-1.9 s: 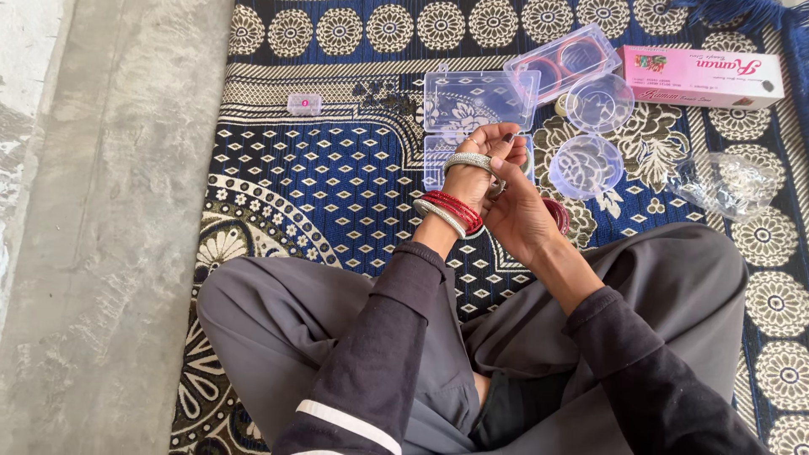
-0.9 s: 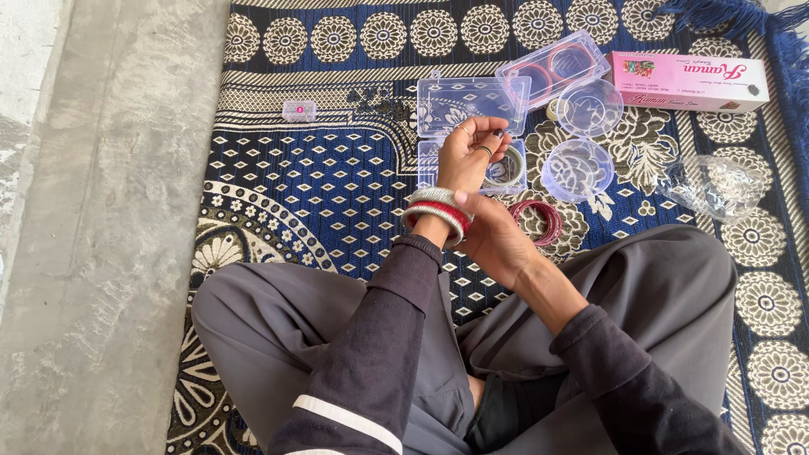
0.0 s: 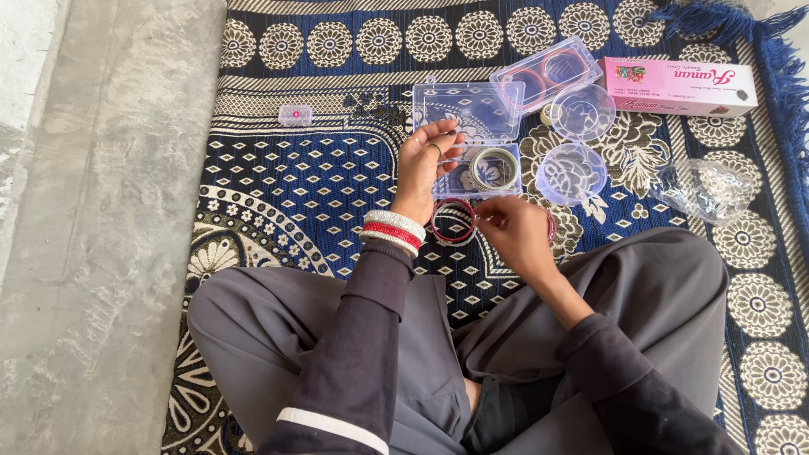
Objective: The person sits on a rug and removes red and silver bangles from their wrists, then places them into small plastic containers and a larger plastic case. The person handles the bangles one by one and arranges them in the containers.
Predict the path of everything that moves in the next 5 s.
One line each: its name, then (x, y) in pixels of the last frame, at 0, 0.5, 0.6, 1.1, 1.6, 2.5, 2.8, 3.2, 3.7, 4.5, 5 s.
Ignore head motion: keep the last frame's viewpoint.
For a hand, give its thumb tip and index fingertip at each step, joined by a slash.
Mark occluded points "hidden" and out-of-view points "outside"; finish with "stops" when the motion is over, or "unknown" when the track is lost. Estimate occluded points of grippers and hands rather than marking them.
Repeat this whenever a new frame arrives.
small set of red bangles: (453, 221) (450, 219) (450, 219) (468, 176) (477, 124) (487, 135) (491, 136) (487, 136) (481, 128) (450, 151) hidden
left hand: (451, 137)/(453, 128) (449, 142)/(453, 134) (450, 143)/(453, 134) (451, 138)/(455, 128) (478, 129)/(491, 109) (498, 148)/(515, 88) (505, 145)/(528, 104) (507, 136)/(499, 89) (513, 114)/(512, 96) (500, 88)/(492, 84) (478, 67)/(476, 67)
right hand: (479, 223)/(480, 210) (463, 244)/(458, 239) (463, 242)/(458, 238) (488, 190)/(482, 186) (495, 140)/(488, 141) (513, 128)/(494, 136) (516, 125)/(492, 133) (512, 126)/(489, 135) (510, 122)/(489, 133) (475, 142)/(446, 163) (447, 171)/(449, 167)

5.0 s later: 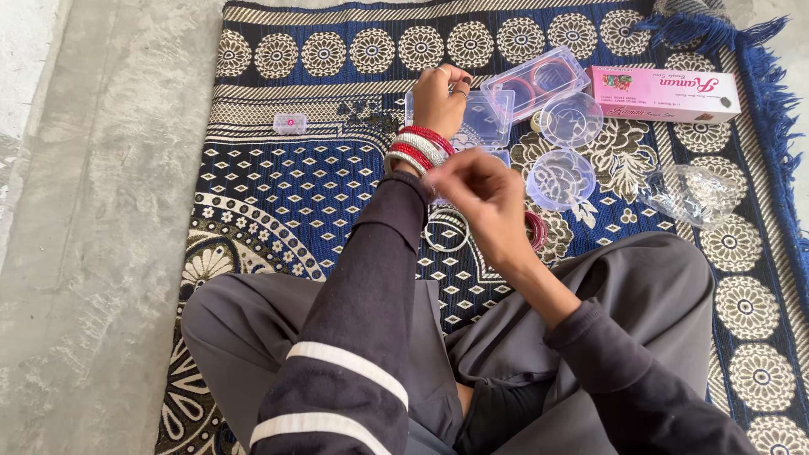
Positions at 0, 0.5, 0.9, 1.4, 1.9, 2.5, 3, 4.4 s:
left hand: (466, 81)/(465, 81) (424, 55)/(427, 53) (419, 34)/(423, 31) (447, 51)/(452, 43) (433, 33)/(436, 27) (469, 50)/(476, 41) (459, 80)/(465, 74) (453, 141)/(458, 131)
right hand: (435, 179)/(437, 176) (392, 230)/(394, 231) (422, 164)/(411, 205) (440, 132)/(368, 194) (373, 234)/(354, 247) (441, 173)/(435, 128) (383, 287)/(355, 250) (456, 252)/(453, 245)

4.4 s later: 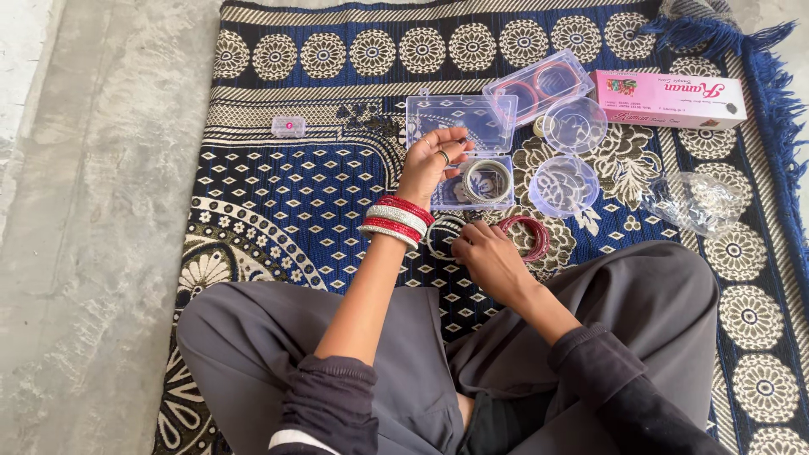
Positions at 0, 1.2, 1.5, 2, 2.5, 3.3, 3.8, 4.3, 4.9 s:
thin silver bangles: (446, 236) (483, 133) (473, 141) (475, 147) (473, 146) (468, 143) (469, 140) (474, 135) (463, 158)
left hand: (459, 145)/(464, 135) (488, 145)/(496, 103) (494, 130)/(497, 95) (501, 123)/(518, 114) (498, 114)/(513, 107) (501, 110)/(497, 91) (506, 109)/(513, 94) (515, 105)/(502, 68) (503, 107)/(492, 93)
right hand: (460, 258)/(458, 251) (503, 137)/(488, 136) (498, 136)/(474, 157) (495, 141)/(474, 150) (504, 138)/(481, 143) (494, 131)/(470, 148) (493, 137)/(472, 140) (505, 136)/(471, 152) (493, 157)/(456, 180)

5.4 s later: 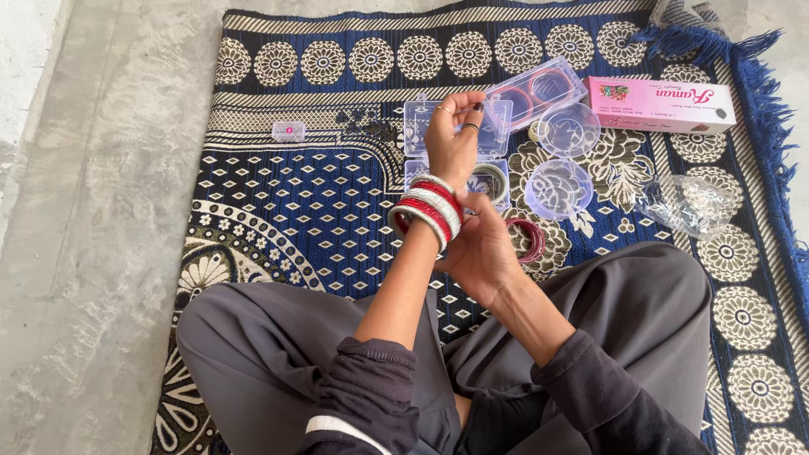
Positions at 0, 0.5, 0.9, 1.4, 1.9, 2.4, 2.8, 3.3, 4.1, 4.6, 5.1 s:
left hand: (480, 111)/(482, 98) (476, 115)/(486, 102) (480, 140)/(496, 115) (505, 158)/(513, 142) (583, 232)/(621, 207) (634, 250)/(679, 210) (651, 278)/(709, 226) (658, 307)/(760, 266) (497, 205)/(522, 181) (471, 190)/(480, 189) (461, 189)/(462, 197)
right hand: (462, 192)/(423, 197) (452, 203)/(421, 212) (513, 164)/(492, 174) (553, 129)/(543, 130) (536, 139)/(537, 123) (511, 99)/(513, 83) (500, 93)/(506, 78) (495, 82)/(508, 72) (534, 142)/(537, 134) (528, 197)/(534, 190) (518, 203)/(522, 196)

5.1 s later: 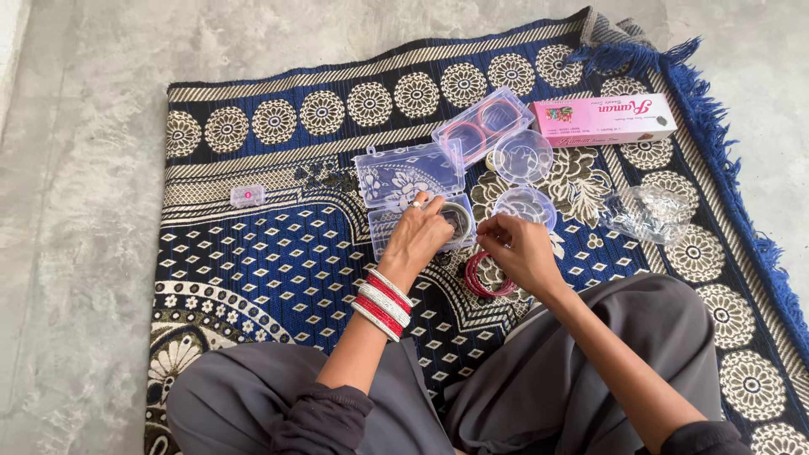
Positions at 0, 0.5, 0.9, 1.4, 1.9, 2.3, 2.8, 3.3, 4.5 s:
stack of silver bangles: (453, 222) (445, 225) (443, 209) (393, 186) (394, 192) (430, 203) (455, 194) hidden (424, 218)
clear hinged plastic case: (415, 202) (416, 201) (417, 196) (392, 166) (377, 152) stops
left hand: (425, 230)/(427, 238) (426, 235)/(437, 234) (415, 221)/(431, 204) (399, 201)/(393, 188) (401, 205)/(397, 195) (437, 223)/(436, 208) (450, 203)/(452, 189) (445, 215)/(458, 206) (441, 235)/(440, 225)
right hand: (480, 239)/(483, 230) (479, 241)/(479, 236) (475, 233)/(478, 216) (443, 210)/(444, 208) (431, 183)/(435, 181) (457, 210)/(456, 191) (392, 339)/(338, 301) (409, 332)/(367, 263) (466, 244)/(476, 185)

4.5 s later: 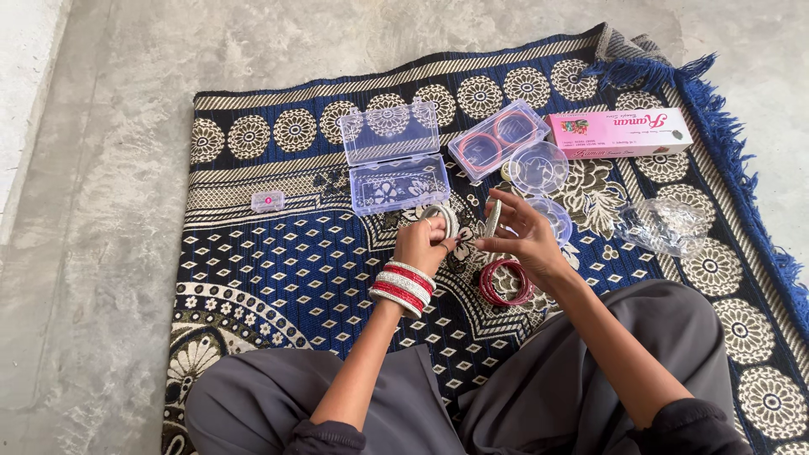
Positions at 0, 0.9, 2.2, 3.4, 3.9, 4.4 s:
large set of red bangles: (506, 283) (506, 283) (498, 276) (484, 236) (470, 234) (466, 238)
stack of silver bangles: (440, 222) (436, 238) (423, 235) stops
left hand: (456, 240)/(455, 230) (435, 263)/(438, 253) (462, 249)/(459, 237) (470, 260)/(470, 246) (462, 250)/(466, 242) (463, 251)/(466, 251)
right hand: (481, 248)/(491, 192) (464, 268)/(469, 209) (481, 298)/(497, 287) (484, 257)/(481, 250) (468, 256)/(466, 247) (465, 265)/(464, 258)

